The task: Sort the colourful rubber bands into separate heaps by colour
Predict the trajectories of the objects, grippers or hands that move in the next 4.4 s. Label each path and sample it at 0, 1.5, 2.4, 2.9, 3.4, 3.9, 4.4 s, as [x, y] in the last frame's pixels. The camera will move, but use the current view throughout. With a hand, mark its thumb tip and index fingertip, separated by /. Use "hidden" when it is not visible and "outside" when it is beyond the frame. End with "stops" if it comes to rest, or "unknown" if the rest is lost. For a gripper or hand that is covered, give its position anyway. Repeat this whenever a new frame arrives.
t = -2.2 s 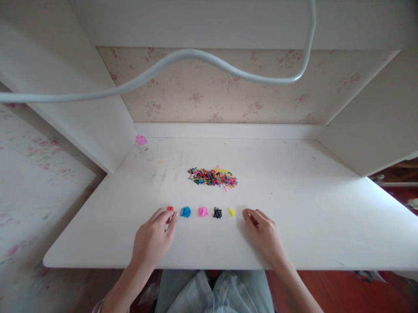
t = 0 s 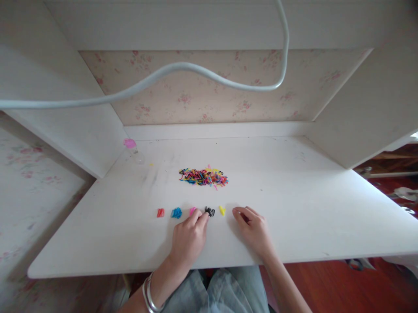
pink rubber band: hidden [208, 191] [192, 212] hidden hidden hidden hidden
left hand: [205, 221]/[209, 217] [142, 228]/[142, 225] [143, 228]/[143, 225] [143, 228]/[143, 224] [162, 218]/[162, 216] [191, 185]/[191, 185] [190, 182]/[190, 181]
right hand: [236, 211]/[232, 214] [213, 195]/[211, 199] [196, 216]/[195, 218] [217, 213]/[216, 214] [234, 207]/[232, 209] [237, 206]/[234, 210] [238, 206]/[234, 209]

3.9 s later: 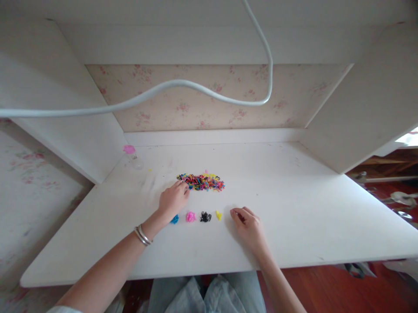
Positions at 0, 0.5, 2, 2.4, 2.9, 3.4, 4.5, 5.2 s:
blue rubber band: hidden [190, 187] [171, 217] [170, 218] hidden hidden hidden hidden
left hand: [188, 190]/[188, 190] [187, 187]/[188, 187] [168, 223]/[166, 221] [165, 225]/[164, 223] [142, 235]/[141, 235] stops
right hand: [233, 211]/[230, 215] [234, 211]/[230, 214] [233, 212]/[230, 215] [232, 212]/[230, 216] [217, 208]/[215, 211] [190, 194]/[193, 197] [193, 220]/[191, 221] [193, 220]/[190, 220]

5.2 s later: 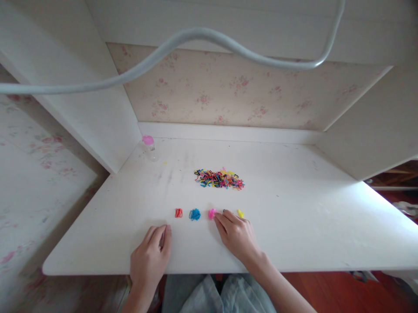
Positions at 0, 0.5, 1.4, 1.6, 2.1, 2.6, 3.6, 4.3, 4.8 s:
blue rubber band: hidden hidden hidden [201, 182] [196, 184] [198, 189] [192, 214] hidden hidden
left hand: [168, 231]/[167, 229] [169, 228]/[169, 227] [202, 186]/[202, 187] [199, 186]/[199, 188] [195, 184]/[194, 187] [196, 191]/[194, 192] [189, 221]/[188, 217] [172, 228]/[171, 229] [171, 228]/[171, 230]
right hand: [219, 218]/[214, 217] [253, 209]/[247, 211] [258, 208]/[252, 211] [257, 209]/[251, 211] [256, 210]/[251, 212] [256, 210]/[251, 213] [255, 210]/[250, 213] [228, 201]/[224, 206] [197, 191]/[199, 194]

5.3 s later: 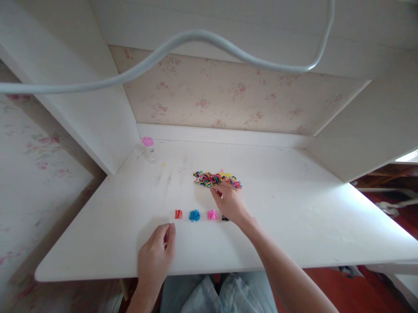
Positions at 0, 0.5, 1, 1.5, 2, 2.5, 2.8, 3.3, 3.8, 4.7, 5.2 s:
black rubber band: [211, 188] [227, 215] [228, 216] hidden hidden hidden hidden hidden hidden hidden hidden
yellow rubber band: hidden hidden hidden hidden hidden [232, 188] [240, 193] [244, 216] [243, 215] hidden hidden
right hand: [214, 190]/[212, 196] [233, 221]/[228, 220] [235, 221]/[229, 218] [255, 218]/[251, 219] [236, 194]/[233, 195] [236, 190]/[233, 192] [246, 193]/[242, 196] [253, 220]/[245, 219] [254, 217]/[246, 219] [240, 192]/[236, 191] [236, 191]/[234, 192]

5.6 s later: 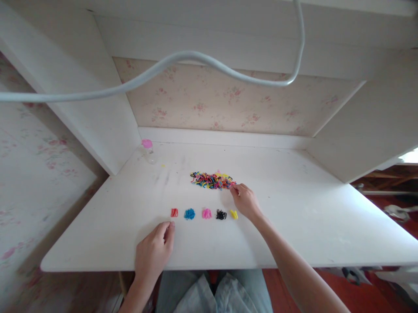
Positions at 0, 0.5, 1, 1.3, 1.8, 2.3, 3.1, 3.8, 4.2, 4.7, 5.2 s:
red rubber band: [234, 187] [183, 208] [175, 210] hidden hidden hidden hidden hidden hidden hidden hidden
blue rubber band: hidden hidden hidden hidden hidden [195, 181] [193, 190] [194, 211] hidden hidden hidden
left hand: [172, 227]/[170, 227] [170, 227]/[169, 228] [168, 227]/[168, 229] [169, 224]/[169, 227] [192, 195]/[192, 197] [195, 183]/[195, 182] [191, 192]/[189, 193] [193, 214]/[192, 213] [198, 192]/[197, 190] [199, 186]/[198, 187] [193, 197]/[191, 198]
right hand: [232, 188]/[231, 193] [189, 212]/[188, 216] [179, 219]/[179, 222] [229, 198]/[224, 201] [255, 196]/[251, 199] stops

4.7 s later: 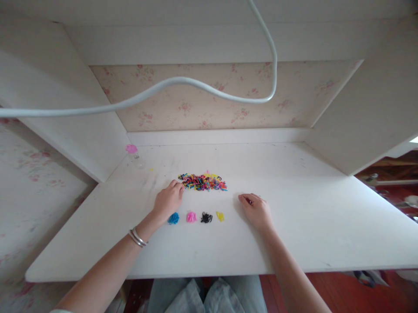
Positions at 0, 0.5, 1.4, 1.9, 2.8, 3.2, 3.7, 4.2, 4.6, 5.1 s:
blue rubber band: [184, 189] [177, 197] hidden hidden hidden hidden hidden hidden hidden hidden
blue rubber band: hidden hidden [224, 190] [224, 190] [175, 218] [170, 216] [160, 217] [165, 215] [167, 217] hidden
left hand: [183, 189]/[183, 189] [172, 201]/[173, 202] [162, 228]/[163, 225] [160, 233]/[162, 229] [159, 236]/[162, 232] [159, 236]/[162, 233] [159, 233]/[161, 231] [158, 226]/[162, 217] [159, 224]/[165, 218] [171, 216]/[175, 213]
right hand: [242, 196]/[239, 199] [241, 196]/[239, 199] [239, 198]/[235, 198] [228, 191]/[225, 193] [179, 220]/[179, 223] [173, 218]/[176, 225] [213, 207]/[212, 212] [228, 210]/[226, 216] stops

